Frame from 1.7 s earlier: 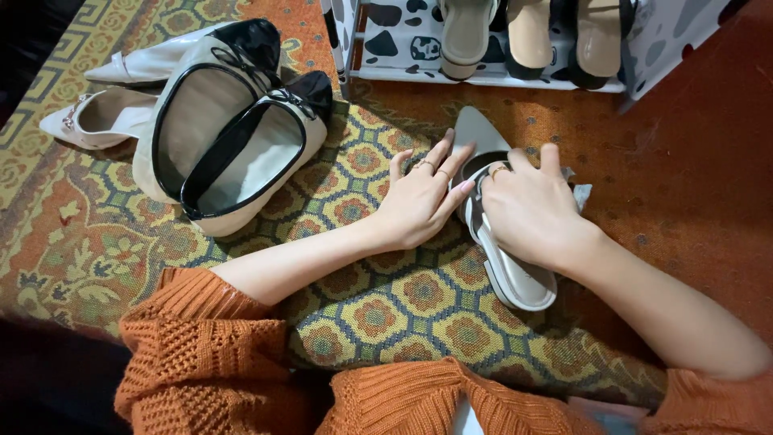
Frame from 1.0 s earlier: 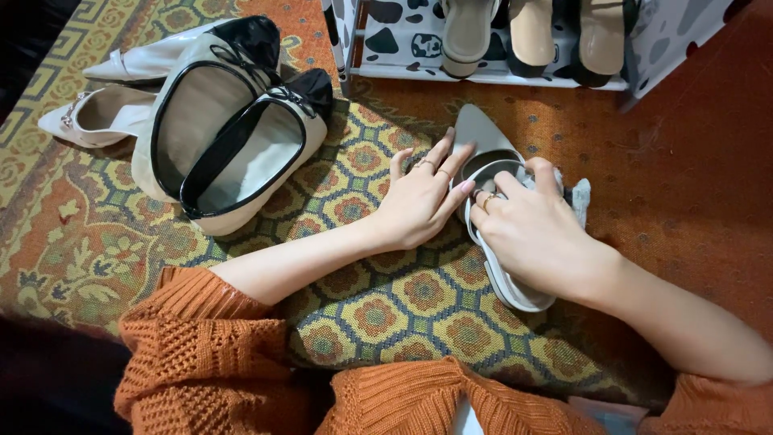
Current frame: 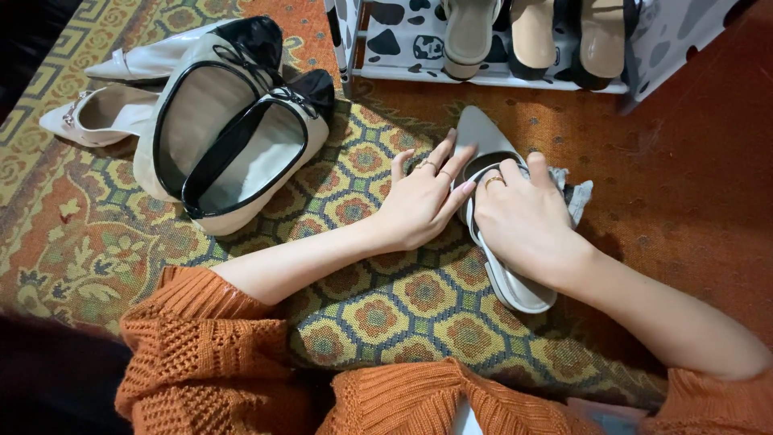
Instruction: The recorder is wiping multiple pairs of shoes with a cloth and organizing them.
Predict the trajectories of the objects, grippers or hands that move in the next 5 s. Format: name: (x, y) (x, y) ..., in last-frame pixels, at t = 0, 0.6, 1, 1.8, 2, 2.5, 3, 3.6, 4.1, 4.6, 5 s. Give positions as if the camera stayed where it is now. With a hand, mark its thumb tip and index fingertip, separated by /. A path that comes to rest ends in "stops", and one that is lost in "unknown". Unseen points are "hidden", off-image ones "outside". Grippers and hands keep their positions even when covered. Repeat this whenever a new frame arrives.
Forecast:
grey checked cloth: (574, 196) (573, 191) (576, 194) (579, 199) (578, 193) (588, 242) (572, 195) (581, 213) (526, 228) (507, 196) (506, 193)
right hand: (493, 208)/(496, 195) (499, 213)/(489, 197) (496, 227)/(487, 211) (499, 216)/(499, 205) (502, 211)/(498, 200) (529, 289)/(500, 243) (493, 221)/(495, 211) (504, 231)/(513, 224) (567, 245)/(537, 233) (496, 256)/(491, 221) (537, 256)/(491, 210)

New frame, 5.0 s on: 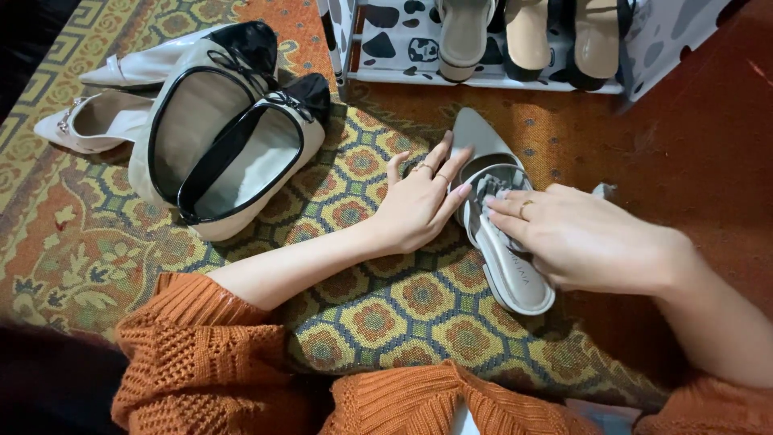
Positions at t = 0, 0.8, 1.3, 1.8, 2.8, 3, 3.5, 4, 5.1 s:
grey pointed mule: (498, 214) (497, 214) (496, 213) (497, 215) (497, 214) (496, 214) (496, 211) (493, 211) (478, 218)
grey checked cloth: (501, 193) (513, 217) (486, 206) (486, 203) (485, 208) (486, 210) (521, 220) (569, 205) (506, 137)
left hand: (463, 189)/(467, 148) (465, 189)/(469, 145) (464, 188)/(468, 146) (466, 193)/(468, 147) (459, 192)/(478, 157) (454, 196)/(471, 170) (450, 194)/(458, 172) (474, 227)/(451, 137) (452, 209)/(446, 126)
right hand: (533, 256)/(486, 210) (514, 260)/(508, 185) (493, 235)/(487, 205) (490, 226)/(483, 193) (493, 234)/(482, 202) (500, 245)/(484, 210) (542, 256)/(513, 224) (584, 221)/(524, 196) (524, 149)/(477, 124)

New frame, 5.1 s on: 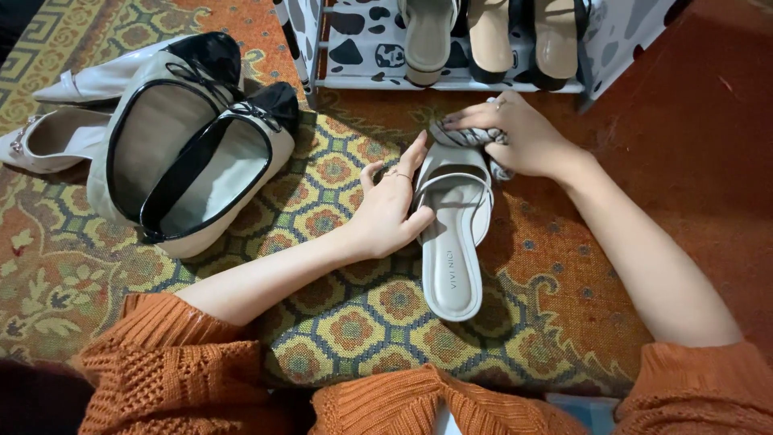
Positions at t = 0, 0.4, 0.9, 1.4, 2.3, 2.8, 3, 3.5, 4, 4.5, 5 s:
grey checked cloth: (477, 140) (488, 122) (503, 115) (502, 127) (485, 133) (491, 145) (483, 132) (489, 143) (477, 134) (485, 149) (484, 136)
left hand: (429, 213)/(418, 132) (428, 215)/(420, 134) (427, 217)/(422, 138) (430, 222)/(434, 158) (427, 219)/(418, 138) stops
right hand: (495, 151)/(448, 129) (496, 125)/(469, 108) (509, 119)/(490, 98) (491, 136)/(479, 116) (488, 145)/(464, 115) (493, 163)/(460, 145) (491, 146)/(463, 125) (498, 151)/(466, 131) (490, 148)/(459, 122) (490, 162)/(458, 147) (491, 143)/(467, 120)

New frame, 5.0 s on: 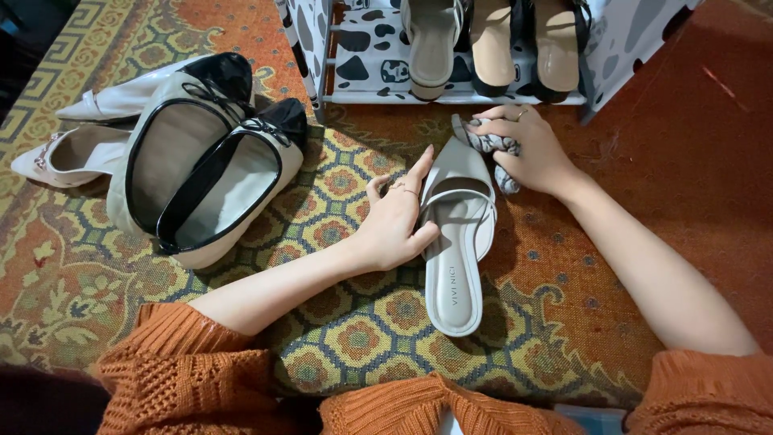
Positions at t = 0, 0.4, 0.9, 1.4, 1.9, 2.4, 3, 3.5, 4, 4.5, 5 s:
grey checked cloth: (492, 145) (482, 155) (475, 157) (468, 145) (474, 151) (464, 148) (489, 156) (466, 139) (483, 146) (456, 156) (468, 142)
right hand: (498, 152)/(474, 129) (485, 168)/(456, 147) (497, 173)/(454, 161) (483, 162)/(452, 135) (504, 180)/(466, 144) (489, 164)/(459, 144) (523, 186)/(477, 149) (493, 162)/(449, 139) (513, 160)/(467, 128) (478, 178)/(440, 166) (489, 170)/(467, 132)

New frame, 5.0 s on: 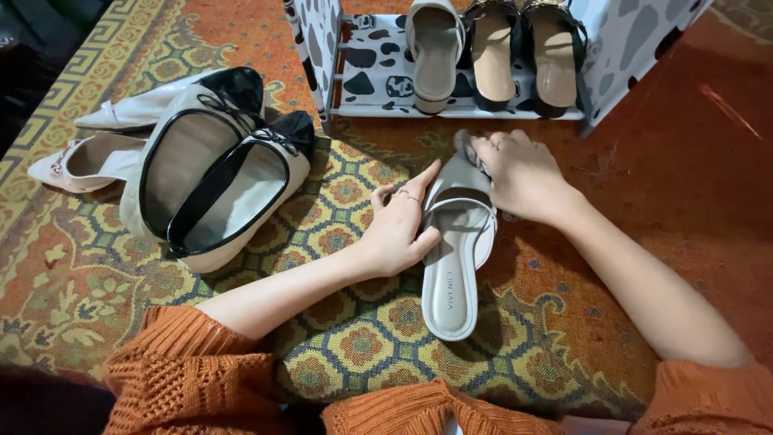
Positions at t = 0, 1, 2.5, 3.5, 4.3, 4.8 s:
grey pointed mule: (455, 240) (400, 89) (375, 55) (376, 61) stops
grey checked cloth: (471, 151) (556, 200) (551, 201) (543, 204) (536, 146) (477, 155)
cream ballet flat with black toe and bow: (240, 195) (240, 195) (240, 195) (257, 200) (420, 222) (427, 208)
left hand: (437, 233)/(432, 161) (358, 102)/(352, 94) (376, 118)/(375, 114) (247, 175)/(237, 161) (400, 319)/(402, 214) (412, 261)/(394, 170)
right hand: (492, 179)/(471, 142) (568, 196)/(527, 194) (565, 193)/(533, 192) (555, 195)/(528, 199) (546, 153)/(523, 130) (497, 193)/(471, 148)

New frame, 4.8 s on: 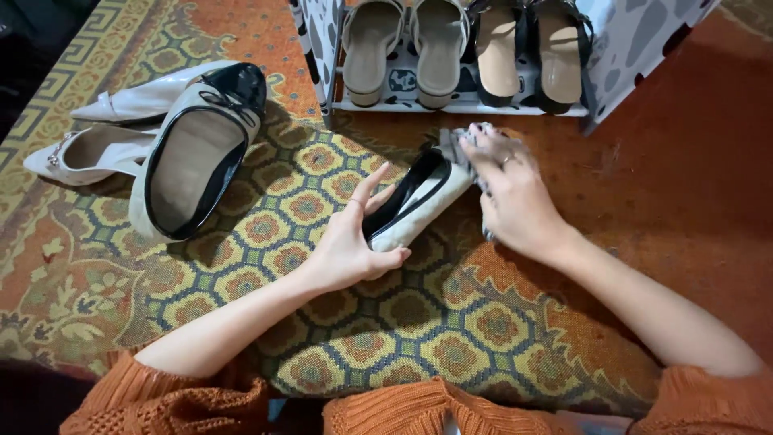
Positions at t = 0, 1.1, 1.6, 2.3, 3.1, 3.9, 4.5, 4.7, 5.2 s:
grey checked cloth: (469, 147) (497, 140) (495, 139) (510, 115) (484, 148) (519, 141) (484, 149) (481, 148) (512, 143)
cream ballet flat with black toe and bow: (417, 202) (427, 194) (431, 220) (433, 186) (424, 198) (428, 183) (413, 195) stops
left hand: (404, 255)/(385, 164) (401, 254)/(388, 162) (383, 218)/(359, 233) (375, 213)/(372, 196) (398, 231)/(406, 201) (372, 214)/(383, 184) (345, 199)/(365, 179) (346, 195)/(364, 176) (350, 192)/(367, 174)
right hand: (489, 186)/(462, 140) (511, 150)/(472, 120) (515, 148)/(482, 121) (531, 131)/(510, 86) (468, 190)/(452, 155) (524, 146)/(507, 113) (502, 160)/(482, 132) (495, 182)/(467, 153) (505, 169)/(486, 137)

